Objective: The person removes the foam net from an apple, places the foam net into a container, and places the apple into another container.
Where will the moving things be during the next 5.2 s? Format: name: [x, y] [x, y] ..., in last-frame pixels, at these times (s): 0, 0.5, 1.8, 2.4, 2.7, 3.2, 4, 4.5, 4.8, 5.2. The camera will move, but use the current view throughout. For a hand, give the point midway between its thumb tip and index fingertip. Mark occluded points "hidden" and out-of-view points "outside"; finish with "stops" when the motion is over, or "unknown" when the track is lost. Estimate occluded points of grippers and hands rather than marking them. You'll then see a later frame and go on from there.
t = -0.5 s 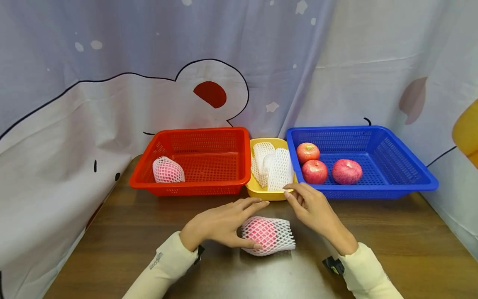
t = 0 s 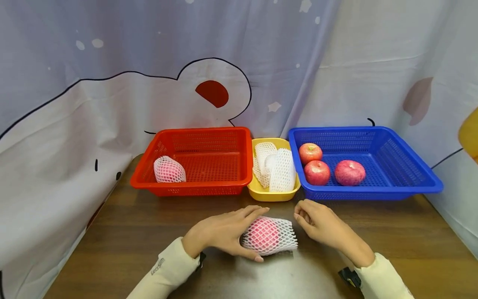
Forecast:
red apple: [263, 235] [262, 235] [280, 234] [295, 221] [299, 219] [300, 220] [307, 206] [317, 186] [322, 173] [330, 157]
white foam net: [270, 236] [270, 235] [271, 235] [265, 220] [263, 215] [261, 194] [269, 172] [270, 162] [273, 163] [275, 163]
left hand: [265, 230] [260, 231] [256, 230] [249, 219] [247, 218] [250, 205] [258, 182] [261, 173] [263, 170] [267, 168]
right hand: [294, 216] [289, 230] [277, 231] [289, 222] [294, 220] [296, 219] [302, 208] [313, 187] [318, 177] [326, 161]

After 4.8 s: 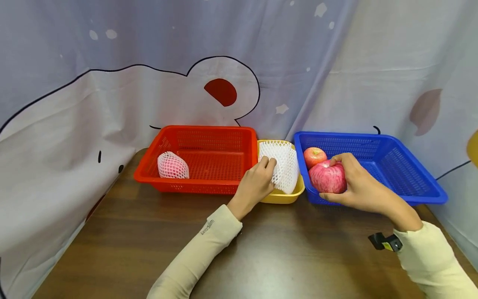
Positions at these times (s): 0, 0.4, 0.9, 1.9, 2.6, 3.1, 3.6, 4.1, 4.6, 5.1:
red apple: [328, 177] [336, 161] [346, 147] [345, 151] [342, 157] [338, 157] [336, 160] [340, 160] stops
left hand: [267, 171] [272, 169] [278, 173] [280, 182] [279, 193] [282, 195] [282, 196] [274, 196] [262, 192] [245, 179]
right hand: [324, 180] [332, 165] [339, 148] [336, 153] [336, 157] [332, 157] [331, 156] [334, 150] [328, 145] [320, 148]

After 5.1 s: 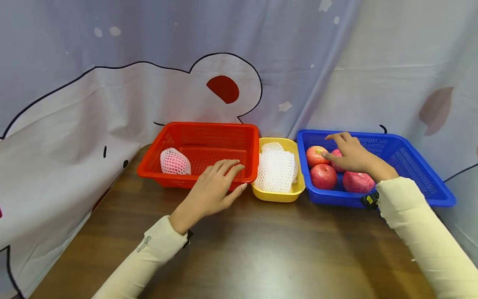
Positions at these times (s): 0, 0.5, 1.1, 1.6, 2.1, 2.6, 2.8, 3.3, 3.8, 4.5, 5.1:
left hand: [244, 177] [236, 169] [223, 162] [212, 157] [204, 154] [197, 148] [194, 147] [190, 152] [187, 161] [187, 165] [186, 167]
right hand: [322, 147] [303, 156] [277, 159] [260, 164] [249, 165] stops

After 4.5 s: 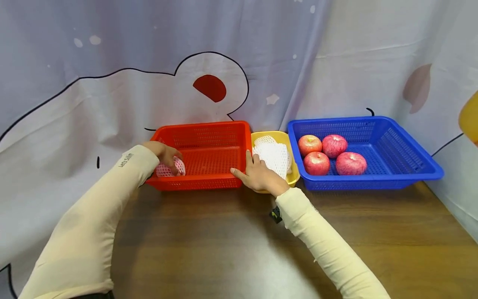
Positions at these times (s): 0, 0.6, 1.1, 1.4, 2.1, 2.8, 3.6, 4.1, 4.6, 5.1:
red apple: [170, 168] [171, 166] [176, 161] [178, 153] [179, 146] [184, 141] [204, 144] [217, 170] [231, 205] [244, 220]
white foam net: [172, 168] [173, 166] [178, 160] [180, 152] [178, 144] [176, 129] [204, 141] [218, 171] [231, 207] [243, 223]
left hand: [181, 167] [181, 169] [185, 162] [185, 153] [191, 152] [203, 157] [220, 167] [230, 186] [243, 216] [250, 230]
right hand: [240, 159] [240, 160] [240, 160] [240, 160] [239, 161] [239, 161] [245, 167] [254, 174] [258, 186] [266, 206]

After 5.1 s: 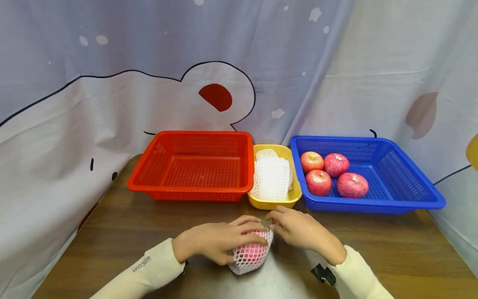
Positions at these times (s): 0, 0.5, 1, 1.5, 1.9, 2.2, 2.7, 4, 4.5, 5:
red apple: [252, 248] [251, 245] [252, 244] [255, 245] [260, 244] [261, 242] [263, 242] [267, 241] [272, 238] [283, 228]
white foam net: [251, 251] [249, 248] [250, 246] [250, 246] [250, 245] [249, 244] [251, 243] [255, 239] [257, 237] [260, 230]
left hand: [249, 247] [247, 243] [247, 237] [248, 234] [251, 231] [250, 230] [249, 230] [256, 236] [259, 237] [260, 225]
right hand: [267, 223] [268, 230] [265, 237] [262, 236] [260, 237] [256, 238] [256, 240] [260, 238] [264, 237] [274, 226]

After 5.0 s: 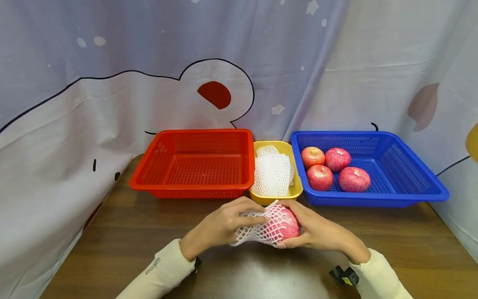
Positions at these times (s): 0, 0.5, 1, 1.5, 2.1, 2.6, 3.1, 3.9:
red apple: [284, 224] [297, 208] [305, 204] [311, 203] [316, 199] [321, 197] [328, 191] [358, 157]
white foam net: [261, 226] [258, 214] [262, 201] [267, 187] [271, 177] [277, 170] [278, 166] [279, 170]
left hand: [261, 222] [257, 211] [257, 198] [257, 188] [263, 177] [273, 171] [278, 168] [282, 175]
right hand: [275, 222] [291, 208] [300, 204] [305, 203] [310, 197] [315, 197] [322, 190] [352, 156]

